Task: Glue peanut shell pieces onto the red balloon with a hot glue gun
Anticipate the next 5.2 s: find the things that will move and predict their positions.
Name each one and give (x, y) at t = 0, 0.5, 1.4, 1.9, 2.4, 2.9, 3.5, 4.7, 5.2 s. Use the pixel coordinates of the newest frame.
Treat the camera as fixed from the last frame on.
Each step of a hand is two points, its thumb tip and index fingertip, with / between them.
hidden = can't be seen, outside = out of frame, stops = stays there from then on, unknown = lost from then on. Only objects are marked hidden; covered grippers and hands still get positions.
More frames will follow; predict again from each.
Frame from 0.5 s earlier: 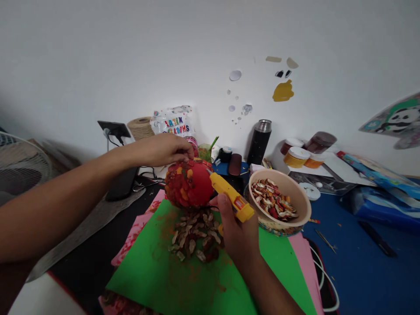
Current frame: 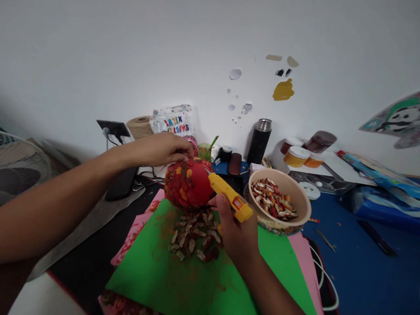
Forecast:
yellow hot glue gun: (229, 196) (227, 197) (224, 199) (237, 195) (237, 193) (239, 193) (238, 193) (239, 192) (240, 189)
small peanut shell piece: hidden hidden hidden hidden hidden hidden hidden (214, 210) (218, 198)
left hand: (186, 157)/(191, 160) (187, 156)/(191, 159) (187, 157)/(191, 160) (196, 170)/(199, 155) (181, 187)/(195, 160) (197, 230)/(204, 235) (195, 235)/(193, 243) (207, 208)/(210, 211) (223, 200)/(205, 190)
right hand: (216, 193)/(215, 211) (215, 193)/(215, 214) (212, 195)/(215, 216) (225, 190)/(216, 202) (227, 189)/(217, 202) (228, 185)/(219, 201) (225, 188)/(216, 200) (232, 186)/(218, 199) (223, 183)/(221, 198)

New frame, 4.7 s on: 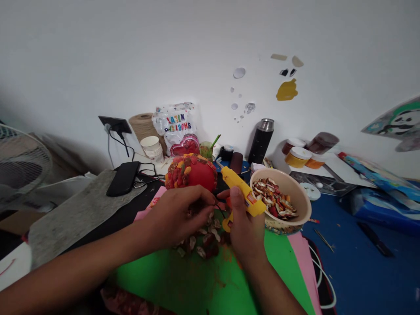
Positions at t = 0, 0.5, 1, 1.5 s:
small peanut shell piece: (215, 207) (220, 196) (217, 197) (220, 203)
left hand: (209, 205)/(211, 209) (225, 198)/(208, 188) (227, 199)/(208, 191) (223, 203)/(215, 194)
right hand: (235, 184)/(219, 197) (226, 181)/(223, 196) (218, 186)/(220, 193) (223, 184)/(225, 191)

